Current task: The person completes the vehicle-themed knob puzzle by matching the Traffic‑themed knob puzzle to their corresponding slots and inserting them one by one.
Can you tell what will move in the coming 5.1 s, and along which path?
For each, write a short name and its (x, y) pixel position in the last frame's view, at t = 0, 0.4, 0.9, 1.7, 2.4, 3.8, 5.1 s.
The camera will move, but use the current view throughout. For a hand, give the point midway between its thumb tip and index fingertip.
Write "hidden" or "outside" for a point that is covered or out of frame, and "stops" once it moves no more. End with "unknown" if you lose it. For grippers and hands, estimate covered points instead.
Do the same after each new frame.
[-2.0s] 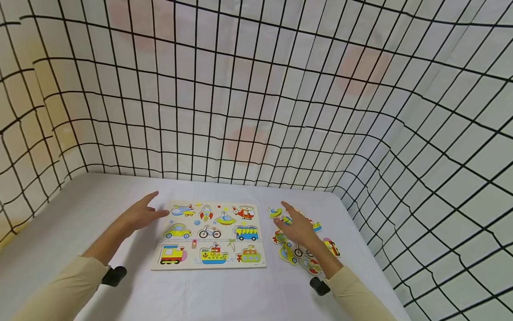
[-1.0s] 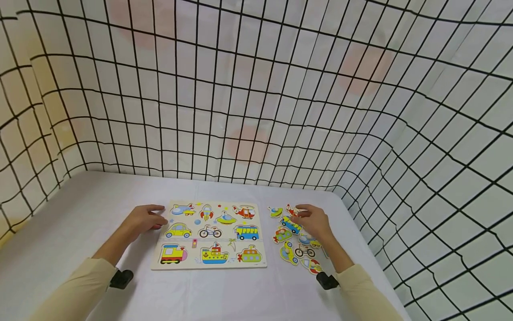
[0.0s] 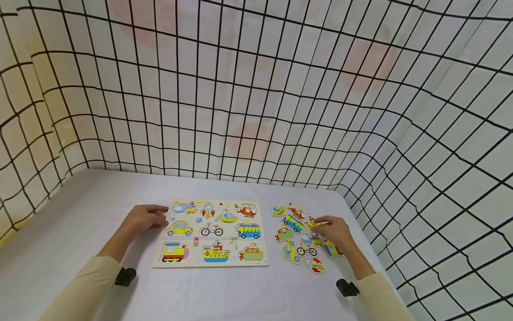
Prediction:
blue airplane puzzle piece: (311, 239) (311, 239) (310, 240) (309, 239) (309, 234) (239, 211) (193, 208)
right hand: (317, 224) (316, 230) (313, 234) (313, 235) (312, 231) (243, 208) (199, 204)

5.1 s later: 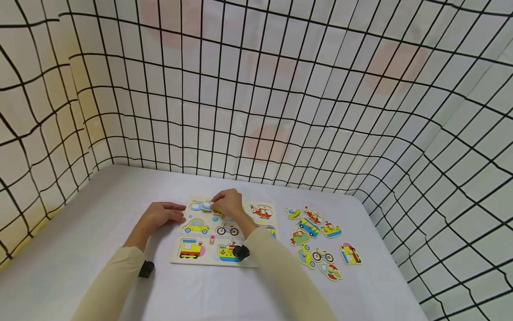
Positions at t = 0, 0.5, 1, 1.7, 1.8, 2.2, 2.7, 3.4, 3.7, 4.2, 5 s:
blue airplane puzzle piece: (209, 207) (202, 208) stops
right hand: (215, 203) (208, 204) (206, 202) (204, 202) (204, 203) (204, 203) (216, 196) (242, 191) (259, 192) (286, 200) (327, 229)

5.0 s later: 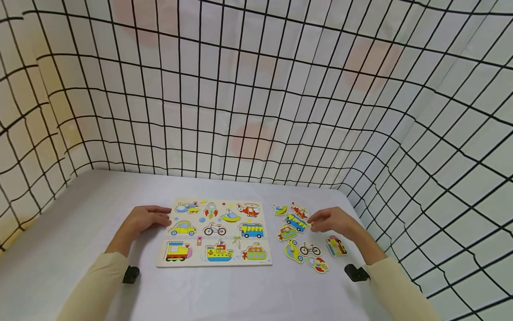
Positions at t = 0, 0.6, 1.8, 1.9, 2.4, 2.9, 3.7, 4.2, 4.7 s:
rocket puzzle piece: (317, 264) (317, 264) (318, 264) (318, 264) (313, 254) (293, 237) (254, 221) (231, 217) (218, 214)
right hand: (312, 223) (318, 254) (319, 262) (319, 262) (315, 252) (296, 234) (255, 218) (233, 214) (221, 212)

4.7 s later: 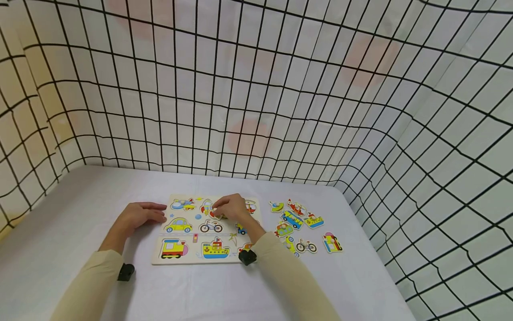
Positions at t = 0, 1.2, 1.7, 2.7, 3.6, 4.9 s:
right hand: (217, 209) (210, 205) (210, 206) (226, 199) (274, 194) (281, 203)

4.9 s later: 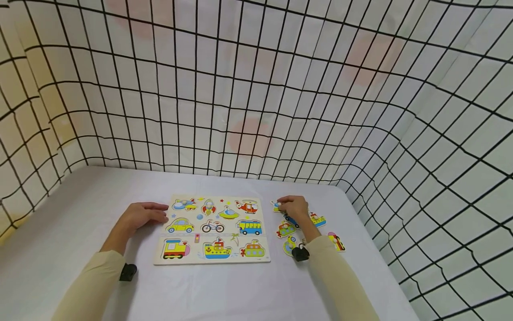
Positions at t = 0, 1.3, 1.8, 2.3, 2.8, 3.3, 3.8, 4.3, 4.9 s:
yellow and blue UFO puzzle piece: (278, 207) (272, 206) (252, 208) (233, 211) (228, 213) stops
right hand: (283, 203) (276, 202) (257, 206) (238, 209) (232, 212) (232, 212) (232, 212) (235, 210) (255, 202)

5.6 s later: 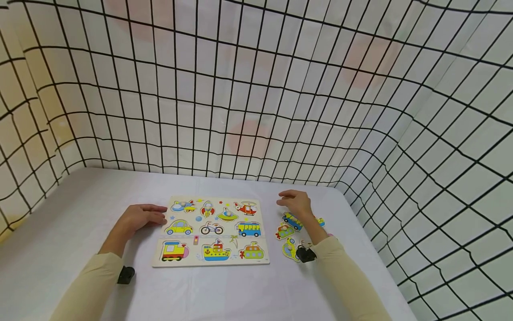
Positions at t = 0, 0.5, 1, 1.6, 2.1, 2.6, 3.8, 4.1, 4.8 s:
red helicopter puzzle piece: (297, 210) (297, 210) (297, 209) (296, 209) (296, 208) (294, 206) (252, 207) (246, 209) (245, 209)
right hand: (283, 198) (298, 201) (301, 204) (300, 206) (300, 206) (297, 203) (257, 204) (252, 205) (248, 207)

